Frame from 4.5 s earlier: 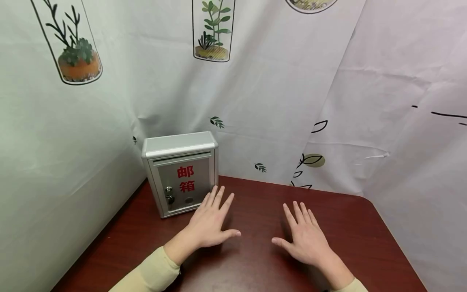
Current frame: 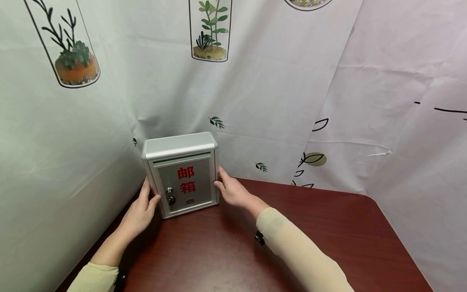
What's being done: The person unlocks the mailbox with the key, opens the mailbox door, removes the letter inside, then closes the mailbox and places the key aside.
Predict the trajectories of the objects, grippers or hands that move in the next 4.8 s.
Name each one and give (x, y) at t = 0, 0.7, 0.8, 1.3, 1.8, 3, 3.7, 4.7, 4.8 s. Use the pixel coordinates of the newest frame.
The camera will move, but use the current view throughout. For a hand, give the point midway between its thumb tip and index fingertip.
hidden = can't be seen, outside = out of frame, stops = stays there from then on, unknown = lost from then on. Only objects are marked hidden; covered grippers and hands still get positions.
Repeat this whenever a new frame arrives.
silver metal mailbox: (182, 175) (187, 176) (189, 177) (200, 177) (214, 177) (244, 179) (256, 181) stops
left hand: (147, 186) (152, 186) (154, 186) (165, 186) (178, 184) (207, 183) (220, 183) stops
right hand: (212, 175) (217, 176) (219, 176) (230, 178) (242, 181) (270, 189) (282, 192) (284, 203) (283, 207)

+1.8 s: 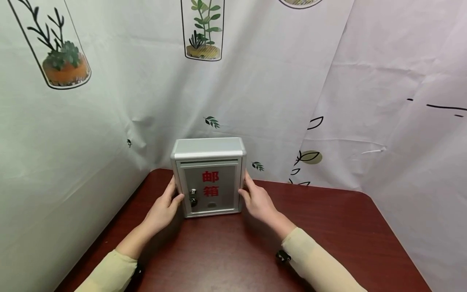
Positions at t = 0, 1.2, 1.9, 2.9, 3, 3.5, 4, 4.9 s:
silver metal mailbox: (209, 178) (240, 179) (252, 180) stops
left hand: (174, 185) (203, 183) (216, 183) stops
right hand: (239, 181) (267, 188) (278, 191) (280, 202) (279, 206) (265, 209) (247, 206) (229, 202)

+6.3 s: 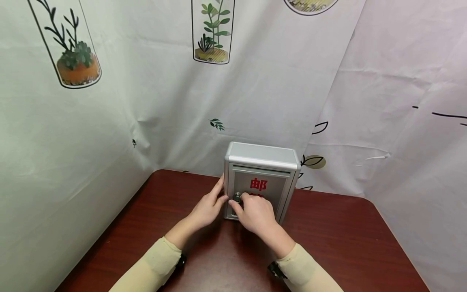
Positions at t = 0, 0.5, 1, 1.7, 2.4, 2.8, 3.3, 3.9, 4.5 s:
bunch of black-headed keys: (238, 199) (238, 198) (238, 199) (239, 199) (238, 199) (238, 199) (237, 209) (238, 216) (244, 228)
right hand: (233, 205) (232, 204) (231, 203) (231, 203) (229, 205) (227, 204) (227, 206) (229, 213) (233, 226)

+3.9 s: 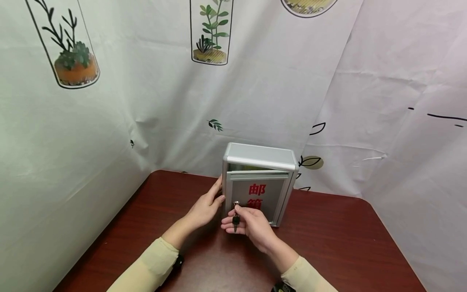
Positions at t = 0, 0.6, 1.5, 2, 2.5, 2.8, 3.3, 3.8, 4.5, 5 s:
bunch of black-headed keys: (236, 217) (242, 228) (257, 244) (271, 251) (284, 255) (290, 256) (294, 257) stops
left hand: (220, 186) (220, 186) (220, 187) (220, 187) (220, 187) (220, 187) (220, 186) (206, 173) (233, 191) (243, 188)
right hand: (227, 214) (232, 227) (249, 245) (264, 252) (277, 257) (284, 259) (288, 260) stops

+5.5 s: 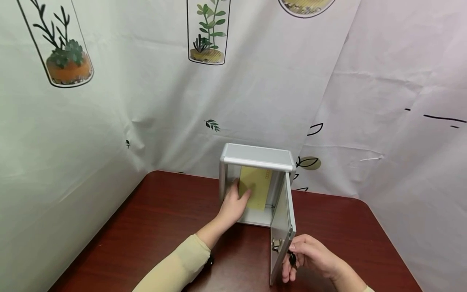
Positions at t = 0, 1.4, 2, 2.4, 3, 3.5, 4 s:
yellow paper envelope: (255, 188) (262, 194) (254, 203) (234, 204) (203, 194) (185, 189) (174, 197)
left hand: (240, 185) (253, 195) (242, 207) (224, 206) (192, 194) (174, 184) (161, 191)

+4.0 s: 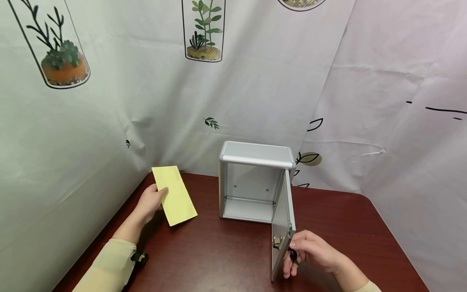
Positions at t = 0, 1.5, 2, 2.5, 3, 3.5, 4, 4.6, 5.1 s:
bunch of black-headed keys: (293, 255) (294, 254) (293, 255) (293, 254) (292, 254) (282, 251) (260, 242) (250, 233) (245, 228)
yellow paper envelope: (174, 195) (178, 205) (175, 201) stops
left hand: (162, 189) (164, 190) (201, 185) (217, 179) stops
right hand: (287, 258) (288, 258) (288, 258) (287, 258) (287, 257) (274, 253) (251, 243) (239, 234) (233, 227)

